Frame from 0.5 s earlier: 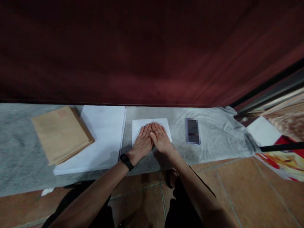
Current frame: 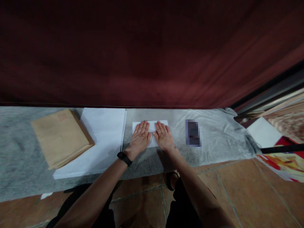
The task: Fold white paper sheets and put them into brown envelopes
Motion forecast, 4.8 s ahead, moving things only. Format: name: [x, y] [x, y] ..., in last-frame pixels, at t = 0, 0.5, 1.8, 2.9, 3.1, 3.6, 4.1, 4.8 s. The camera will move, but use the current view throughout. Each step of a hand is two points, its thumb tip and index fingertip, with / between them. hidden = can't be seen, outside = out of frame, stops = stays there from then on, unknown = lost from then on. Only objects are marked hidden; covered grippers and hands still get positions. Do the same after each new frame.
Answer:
left hand: [149, 134]/[149, 124] [142, 134]/[141, 123] [144, 144]/[144, 132] [151, 152]/[153, 140] [151, 152]/[152, 140] [148, 149]/[145, 136] [152, 146]/[152, 136] [146, 148]/[151, 140]
right hand: [154, 133]/[156, 124] [163, 134]/[166, 125] [166, 141]/[169, 131] [158, 148]/[158, 137] [161, 146]/[161, 135] [165, 144]/[168, 134] [157, 144]/[158, 133] [163, 142]/[165, 132]

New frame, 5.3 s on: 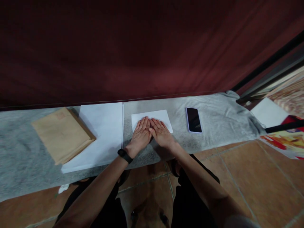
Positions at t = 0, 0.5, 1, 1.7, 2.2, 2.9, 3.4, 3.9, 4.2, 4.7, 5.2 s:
folded white paper sheet: [151, 124] [150, 124] [151, 124] [154, 114] [143, 116] [150, 124] stops
left hand: [150, 131]/[150, 120] [145, 124]/[142, 114] [141, 125]/[136, 116] [156, 129]/[151, 114] [136, 118]/[137, 115] [134, 128]/[134, 118] [139, 131]/[140, 121] [151, 139]/[145, 126] [146, 137]/[140, 125] [141, 133]/[135, 123] [149, 129]/[149, 119]
right hand: [150, 130]/[150, 121] [153, 125]/[153, 117] [169, 122]/[171, 117] [167, 115]/[167, 115] [159, 120]/[157, 120] [165, 121]/[164, 118] [154, 128]/[150, 121] [153, 136]/[152, 125] [160, 132]/[162, 121] [165, 129]/[168, 119] [149, 125]/[149, 118]

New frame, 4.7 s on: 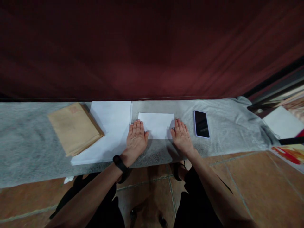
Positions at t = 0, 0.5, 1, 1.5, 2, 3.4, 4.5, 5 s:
folded white paper sheet: [156, 126] [156, 125] [157, 126] [156, 126] [156, 126] [157, 126] [161, 123] [162, 123]
left hand: [148, 133]/[143, 122] [156, 129]/[156, 119] [154, 125]/[154, 116] [151, 124]/[148, 114] [148, 126]/[144, 116] [153, 129]/[151, 120] [150, 133]/[159, 131] [151, 130]/[151, 131]
right hand: [172, 130]/[175, 121] [156, 125]/[156, 118] [156, 124]/[157, 116] [160, 124]/[163, 116] [168, 125]/[172, 116] [172, 127]/[176, 129] [176, 134]/[173, 126] [174, 129]/[174, 132]

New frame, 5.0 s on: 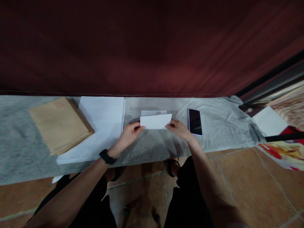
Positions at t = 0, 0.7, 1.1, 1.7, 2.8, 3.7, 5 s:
left hand: [144, 127]/[144, 129] [142, 122]/[143, 124] [142, 122]/[142, 123] [142, 123]/[143, 124] [142, 121]/[141, 122] [153, 127]/[153, 122] [151, 137]/[144, 123]
right hand: [167, 127]/[167, 129] [166, 122]/[166, 125] [165, 123]/[167, 120] [166, 123]/[167, 120] [156, 126]/[155, 118] [149, 135]/[148, 124] [161, 129]/[164, 119]

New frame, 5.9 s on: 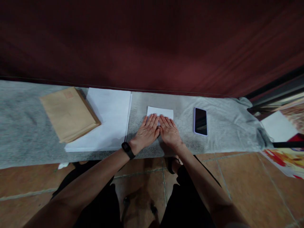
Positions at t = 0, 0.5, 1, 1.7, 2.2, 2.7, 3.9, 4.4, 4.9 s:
left hand: [158, 130]/[159, 118] [156, 127]/[153, 114] [154, 123]/[152, 113] [156, 120]/[156, 110] [153, 119]/[151, 109] [159, 127]/[158, 116] [156, 134]/[152, 123] [156, 126]/[158, 117] [158, 127]/[156, 116]
right hand: [160, 127]/[159, 119] [165, 126]/[168, 116] [169, 123]/[172, 115] [160, 119]/[163, 111] [165, 119]/[170, 111] [170, 122]/[173, 113] [165, 132]/[170, 123] [157, 123]/[158, 115] [163, 124]/[167, 115]

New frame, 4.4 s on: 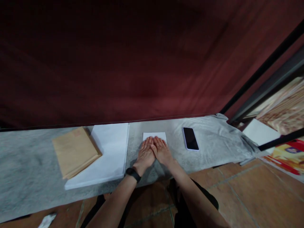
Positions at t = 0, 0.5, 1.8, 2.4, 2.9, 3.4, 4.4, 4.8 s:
left hand: [153, 149]/[154, 140] [155, 150]/[152, 140] [151, 142]/[149, 135] [153, 148]/[154, 138] [154, 151]/[150, 140] [154, 152]/[149, 140] [153, 141]/[151, 134] [148, 141]/[145, 134]
right hand: [153, 145]/[154, 139] [158, 146]/[161, 138] [158, 142]/[161, 135] [155, 145]/[156, 137] [158, 149]/[160, 139] [163, 144]/[166, 137] [156, 142]/[158, 135] [161, 141]/[165, 134]

